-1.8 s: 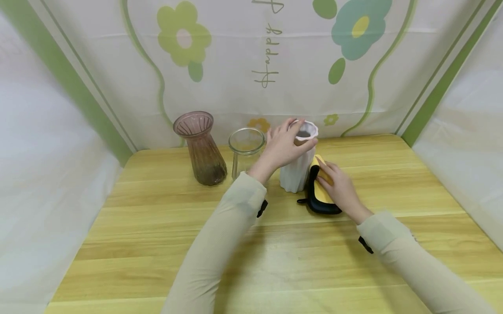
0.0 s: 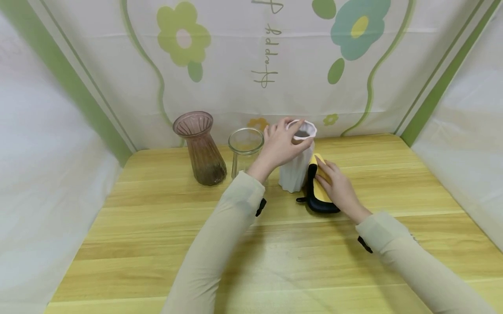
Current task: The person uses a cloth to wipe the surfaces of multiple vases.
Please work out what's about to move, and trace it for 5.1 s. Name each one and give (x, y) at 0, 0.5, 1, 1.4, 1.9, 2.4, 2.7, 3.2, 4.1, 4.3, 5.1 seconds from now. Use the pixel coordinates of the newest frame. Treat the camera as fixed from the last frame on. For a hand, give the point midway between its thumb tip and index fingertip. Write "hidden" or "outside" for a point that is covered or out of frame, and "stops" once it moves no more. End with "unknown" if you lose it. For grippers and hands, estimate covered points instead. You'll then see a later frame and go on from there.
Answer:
yellow and black cloth: (318, 188) (316, 169) (317, 183) (318, 187) (315, 169) (317, 186) (317, 190) (315, 172) (316, 190) (315, 185) (314, 173)
right hand: (318, 166) (320, 147) (319, 163) (318, 165) (317, 148) (316, 166) (315, 170) (317, 152) (313, 169) (315, 164) (316, 153)

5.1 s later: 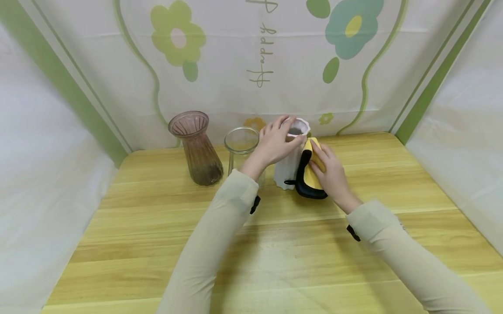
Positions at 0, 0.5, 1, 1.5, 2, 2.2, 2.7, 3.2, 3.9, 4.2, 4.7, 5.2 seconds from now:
yellow and black cloth: (310, 172) (312, 187) (309, 172) (308, 174) (310, 186) (308, 181) (306, 168) (308, 184) (308, 168) (308, 172) (311, 184) (308, 167)
right hand: (311, 152) (310, 166) (312, 151) (312, 152) (309, 165) (310, 159) (311, 146) (309, 162) (313, 146) (312, 150) (310, 163) (313, 145)

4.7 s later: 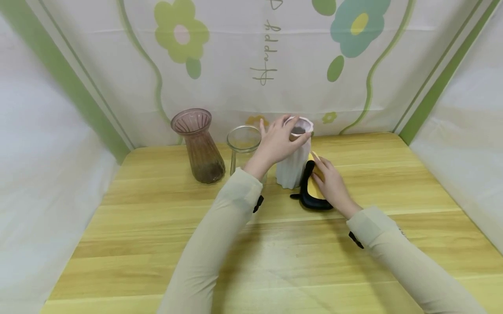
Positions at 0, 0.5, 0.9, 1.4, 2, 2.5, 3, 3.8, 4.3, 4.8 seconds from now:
yellow and black cloth: (314, 184) (311, 166) (311, 173) (312, 183) (311, 166) (313, 185) (312, 172) (314, 185) (312, 175) (310, 169)
right hand: (313, 162) (316, 144) (316, 151) (314, 160) (316, 144) (314, 163) (316, 151) (314, 164) (316, 154) (316, 147)

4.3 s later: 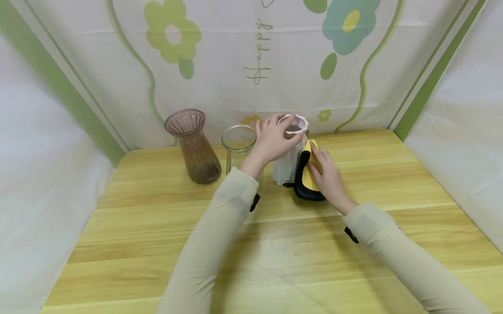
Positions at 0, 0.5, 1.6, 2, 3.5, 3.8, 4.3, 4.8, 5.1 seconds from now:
right hand: (311, 152) (310, 145) (312, 148) (312, 142) (311, 149) (309, 162) (312, 147) (312, 150) (311, 160)

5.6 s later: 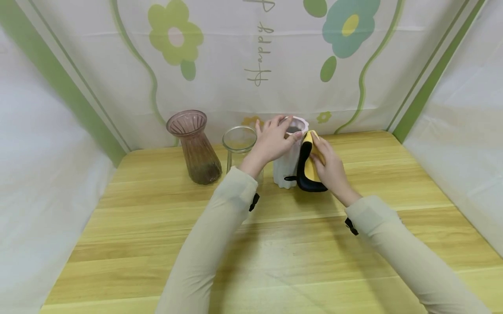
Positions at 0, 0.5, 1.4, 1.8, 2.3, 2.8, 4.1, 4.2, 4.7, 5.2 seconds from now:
yellow and black cloth: (310, 165) (309, 169) (308, 163) (309, 172) (311, 181) (307, 160) (306, 159) (306, 161) (309, 179) (306, 162)
right hand: (312, 144) (312, 150) (311, 142) (310, 152) (309, 160) (310, 140) (310, 138) (310, 140) (308, 158) (309, 142)

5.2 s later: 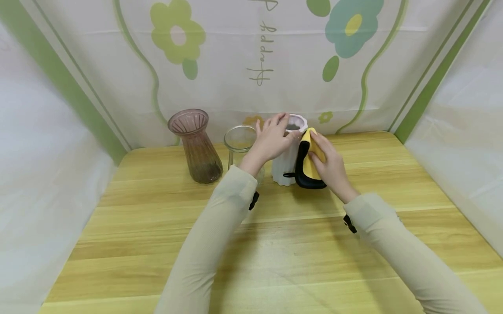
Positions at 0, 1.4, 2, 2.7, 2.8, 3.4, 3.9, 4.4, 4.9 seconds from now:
yellow and black cloth: (308, 162) (308, 160) (310, 177) (308, 159) (308, 159) (309, 177) (308, 160) (308, 166) (309, 176)
right hand: (311, 142) (312, 139) (310, 157) (312, 138) (312, 139) (310, 156) (313, 138) (312, 145) (310, 156)

